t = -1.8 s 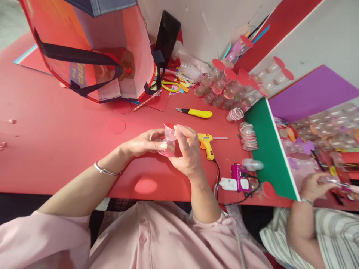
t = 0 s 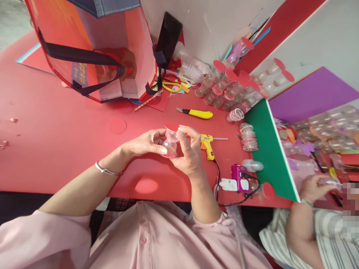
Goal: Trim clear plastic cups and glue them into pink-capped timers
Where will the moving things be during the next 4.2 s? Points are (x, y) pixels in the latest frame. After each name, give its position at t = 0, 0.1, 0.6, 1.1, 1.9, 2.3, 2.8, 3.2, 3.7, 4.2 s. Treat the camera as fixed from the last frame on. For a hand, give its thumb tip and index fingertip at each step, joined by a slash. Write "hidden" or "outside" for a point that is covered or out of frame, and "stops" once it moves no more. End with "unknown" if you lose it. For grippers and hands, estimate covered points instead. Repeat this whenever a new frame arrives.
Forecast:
pink-capped plastic cup timer: (171, 141) (171, 141) (170, 142) (171, 139) (171, 134) (166, 128) (185, 96) (197, 91) (198, 95) (201, 94)
left hand: (167, 152)/(174, 141) (167, 152)/(172, 143) (167, 150)/(173, 144) (168, 146)/(175, 141) (172, 144)/(171, 134) (170, 139)/(167, 130) (190, 106)/(182, 102) (201, 101)/(194, 95) (202, 103)/(197, 95) (220, 105)/(218, 103)
right hand: (165, 149)/(180, 132) (163, 150)/(181, 131) (162, 151)/(183, 127) (167, 146)/(181, 130) (160, 152)/(183, 125) (184, 142)/(184, 149) (198, 132)/(199, 125) (204, 132)/(204, 125) (205, 130)/(205, 124) (245, 138)/(280, 127)

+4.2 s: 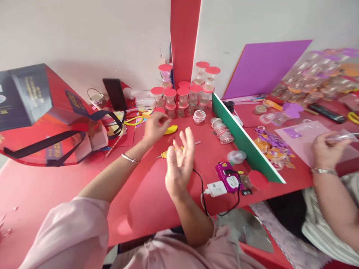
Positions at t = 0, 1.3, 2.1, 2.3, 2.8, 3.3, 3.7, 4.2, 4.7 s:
yellow utility knife: (171, 130) (171, 130) (171, 130) (171, 130) (171, 130) (171, 130) (171, 130) (171, 130) (160, 132)
short stack of clear plastic cups: (199, 117) (137, 163) (185, 119) (181, 120) (154, 140) stops
clear plastic cup with white rim: hidden (126, 166) (122, 161) (126, 160) (129, 169) (134, 175) (114, 166) (101, 168) (114, 170)
small clear plastic cup: hidden hidden (96, 174) (102, 172) (108, 187) (108, 194) (99, 206) (86, 181) (86, 181)
left hand: (170, 121)/(169, 120) (129, 171)/(133, 157) (119, 166)/(121, 156) (123, 166)/(122, 154) (130, 177)/(134, 162) (133, 184)/(136, 169) (114, 168)/(113, 155) (111, 170)/(102, 158) (119, 178)/(116, 161)
right hand: (173, 150)/(191, 130) (129, 175)/(122, 159) (182, 118)/(184, 118) (179, 119)/(184, 114) (131, 178)/(124, 161) (141, 180)/(135, 165) (135, 187)/(136, 172) (132, 159)/(129, 147) (161, 136)/(158, 134)

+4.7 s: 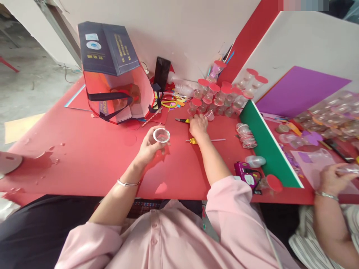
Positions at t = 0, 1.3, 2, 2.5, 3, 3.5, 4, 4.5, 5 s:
yellow utility knife: (187, 121) (183, 162) (180, 166) (179, 173) (184, 166) (180, 173) (174, 177) stops
clear plastic cup with white rim: (162, 137) (169, 156) (163, 159) (159, 167) (155, 174) (154, 170) (153, 171) (154, 174) (152, 175)
left hand: (167, 144)/(163, 130) (167, 154)/(171, 151) (176, 167)/(165, 155) (172, 174)/(165, 167) (167, 185)/(161, 176) (163, 175)/(158, 167) (168, 183)/(158, 167) (170, 184)/(160, 172) (166, 183)/(157, 172)
right hand: (192, 124)/(189, 122) (185, 166)/(182, 155) (181, 170)/(180, 158) (180, 176)/(177, 162) (185, 172)/(183, 159) (181, 176)/(178, 163) (175, 182)/(173, 169) stops

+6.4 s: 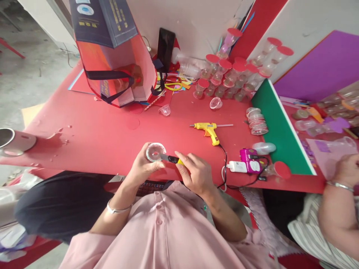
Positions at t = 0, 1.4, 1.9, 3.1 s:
left hand: (166, 163)/(160, 150) (160, 159)/(158, 152) (171, 167)/(157, 152) (168, 165)/(155, 157)

